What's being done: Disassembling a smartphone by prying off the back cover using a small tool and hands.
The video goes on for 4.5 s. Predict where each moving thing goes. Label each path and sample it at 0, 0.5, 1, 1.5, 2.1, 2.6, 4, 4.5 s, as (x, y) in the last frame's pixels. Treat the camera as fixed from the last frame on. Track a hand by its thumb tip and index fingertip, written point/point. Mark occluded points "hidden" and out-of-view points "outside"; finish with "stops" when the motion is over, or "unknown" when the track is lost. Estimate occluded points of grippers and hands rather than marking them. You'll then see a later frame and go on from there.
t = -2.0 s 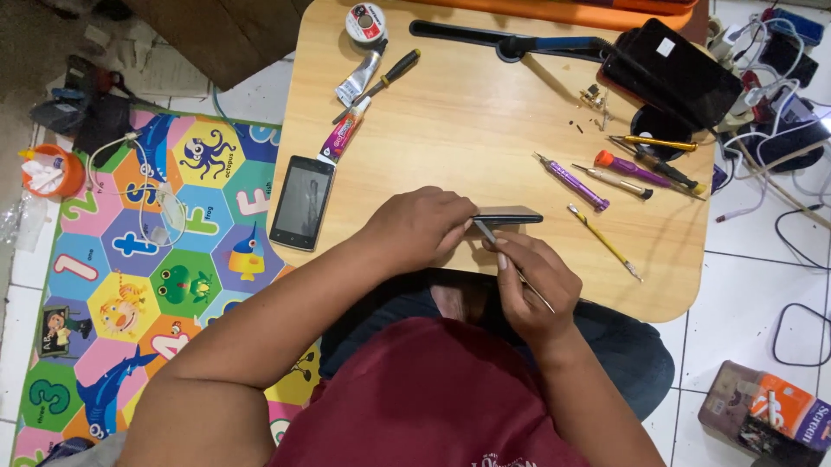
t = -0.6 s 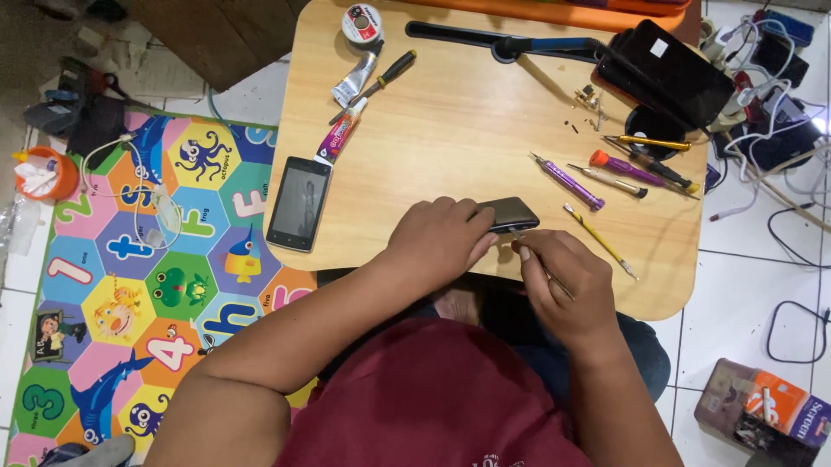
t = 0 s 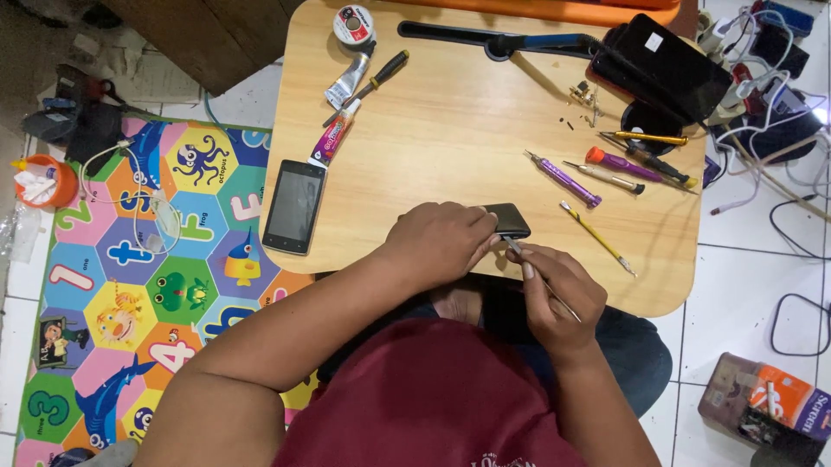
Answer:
thin silver metal pry tool: (543, 280) (522, 280) (542, 260) (555, 270) (559, 261) (574, 252) (600, 274) (552, 246)
left hand: (491, 234)/(486, 223) (491, 233)/(487, 214) (487, 230)/(481, 216) (488, 238)/(482, 221) (484, 237)/(481, 216) (484, 236)/(482, 214) (481, 227)/(471, 214) (478, 214)/(473, 206)
right hand: (524, 259)/(520, 255) (513, 265)/(510, 253) (526, 244)/(517, 240) (532, 261)/(529, 253) (537, 249)/(526, 248) (540, 244)/(529, 249) (571, 251)/(564, 244) (529, 243)/(526, 233)

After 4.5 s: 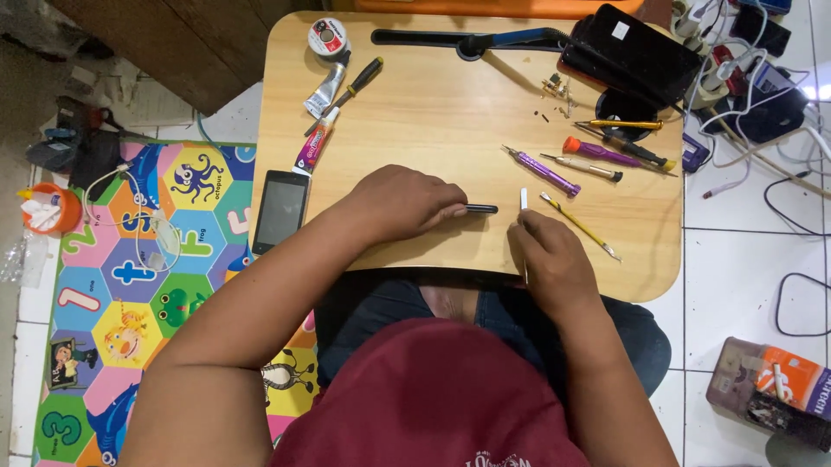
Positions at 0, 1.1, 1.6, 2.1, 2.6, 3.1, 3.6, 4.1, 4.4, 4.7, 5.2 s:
black smartphone with dark glossy back: (467, 209) (522, 269) (508, 280) (503, 276) (502, 257) (503, 266) (498, 299) (499, 305) (507, 300) (510, 306) (514, 298)
thin silver metal pry tool: (523, 231) (478, 214) stops
left hand: (459, 208)/(455, 202) (501, 311)/(504, 273) (468, 305)/(500, 260) (463, 294)/(504, 233) (476, 266)/(509, 213) (475, 264)/(502, 225) (456, 315)/(500, 272) (463, 324)/(494, 280) (478, 338)/(500, 278) (501, 337)/(508, 276) (502, 328)/(514, 261)
right hand: (512, 234)/(509, 224) (463, 335)/(561, 217) (468, 313)/(543, 226) (475, 300)/(527, 221) (478, 285)/(508, 220) (471, 293)/(511, 225) (457, 338)/(516, 248) (477, 322)/(513, 254) (494, 332)/(516, 253) (500, 329)/(525, 258) (507, 328)/(527, 246)

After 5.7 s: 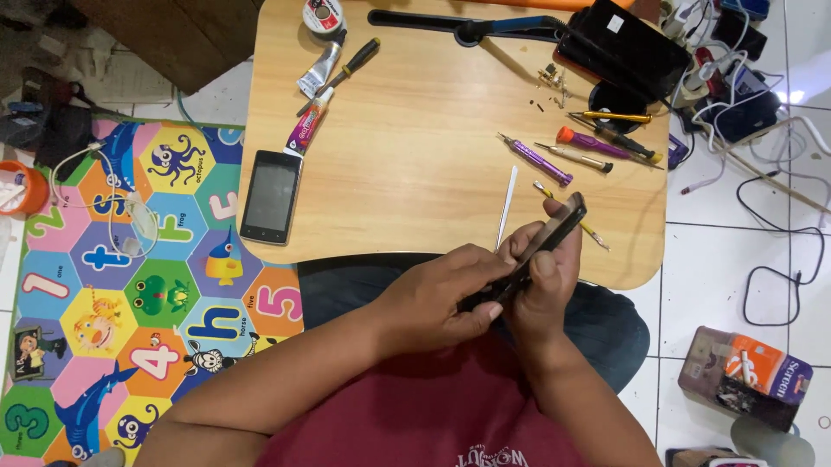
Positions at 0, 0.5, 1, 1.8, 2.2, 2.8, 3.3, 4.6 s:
black smartphone with dark glossy back: (530, 254) (529, 248) (528, 242) (527, 244) (530, 239) (524, 240) (550, 240) (452, 290)
left hand: (495, 309)/(513, 267) (475, 308)/(504, 262) (473, 298)/(498, 263) (477, 298)/(486, 278) (475, 305)/(495, 266) (471, 307)/(489, 270) (474, 297)/(475, 241) (468, 301)/(470, 216)
right hand: (546, 255)/(551, 201) (538, 243)/(556, 198) (515, 248)/(567, 205) (504, 253)/(562, 194) (505, 242)/(556, 195) (501, 251)/(561, 191) (587, 237)/(575, 198) (482, 277)/(482, 242)

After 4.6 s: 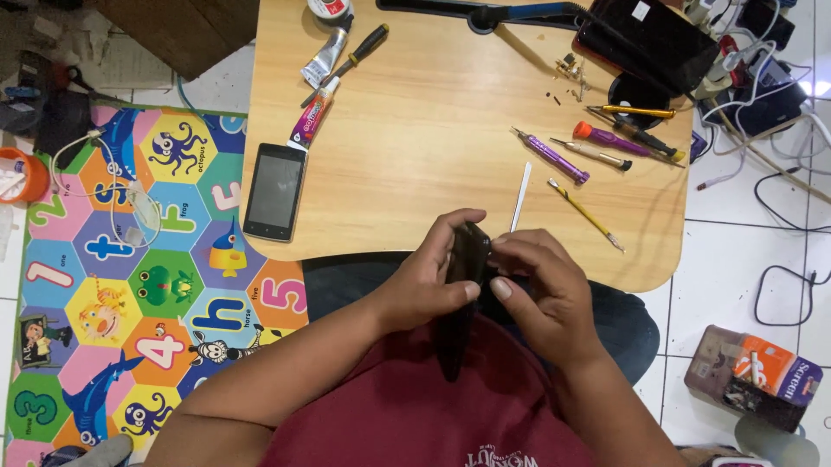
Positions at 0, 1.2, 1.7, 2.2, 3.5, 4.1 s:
black smartphone with dark glossy back: (461, 292) (409, 229) (423, 217) (443, 225) (451, 224) (457, 236)
thin silver metal pry tool: (521, 201) (511, 194) (507, 234) (467, 236) (462, 234) (471, 255)
left hand: (478, 304)/(481, 215) (388, 205)/(351, 172) (400, 201)/(353, 186) (423, 219)/(383, 206) (458, 238)/(391, 228) (454, 271)/(403, 246)
right hand: (493, 280)/(493, 243) (511, 217)/(520, 192) (517, 253)/(502, 228) (498, 255)/(465, 227) (487, 256)/(469, 224) (482, 271)/(476, 241)

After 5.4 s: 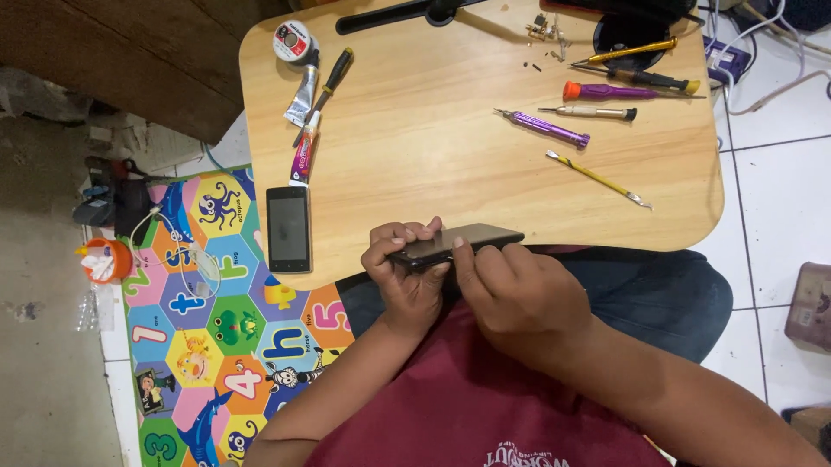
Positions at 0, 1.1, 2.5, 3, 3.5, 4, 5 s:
black smartphone with dark glossy back: (452, 243) (450, 236) (444, 224) (444, 223) (443, 221) (446, 218) (455, 232)
left hand: (448, 260)/(402, 244) (468, 235)/(408, 237) (466, 230)/(405, 214) (473, 224)/(415, 222) (469, 220)/(415, 232) (467, 220)/(417, 234) (481, 236)/(427, 232)
right hand: (461, 272)/(458, 243) (468, 276)/(464, 246) (487, 270)/(464, 230) (484, 262)/(463, 231) (477, 278)/(468, 261) (474, 269)/(465, 252) (515, 279)/(499, 260)

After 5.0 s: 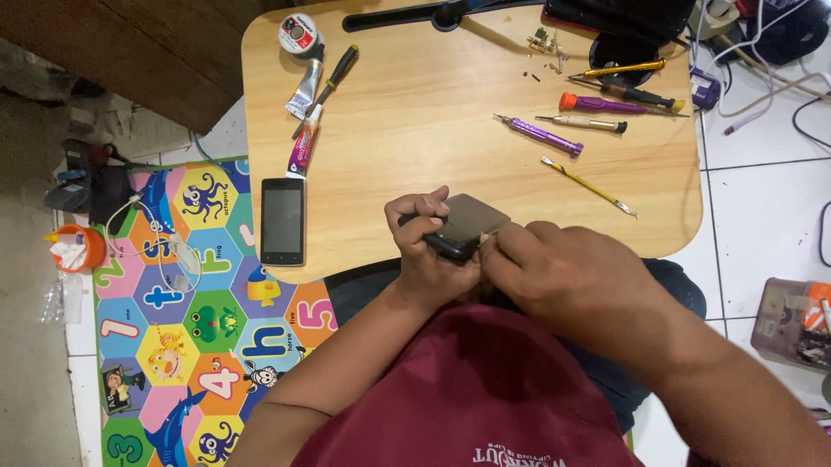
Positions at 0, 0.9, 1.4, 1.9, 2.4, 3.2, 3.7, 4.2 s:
black smartphone with dark glossy back: (461, 226) (461, 218) (462, 211) (474, 213) (454, 207) (459, 212) stops
thin silver metal pry tool: (487, 237) (487, 253) (489, 253) (451, 268) (491, 250) (494, 245) (492, 239) (494, 238)
left hand: (484, 232)/(435, 224) (492, 238)/(439, 230) (493, 234)/(450, 228) (487, 220)/(453, 223) (483, 210)/(415, 202) (481, 212)/(438, 213) (498, 209)/(445, 217) (507, 218)/(448, 222)
right hand: (518, 274)/(503, 254) (497, 252)/(480, 263) (498, 252)/(486, 259) (458, 283)/(446, 287) (493, 260)/(489, 239) (494, 251)/(493, 242) (494, 240)/(493, 240) (493, 241)/(493, 237)

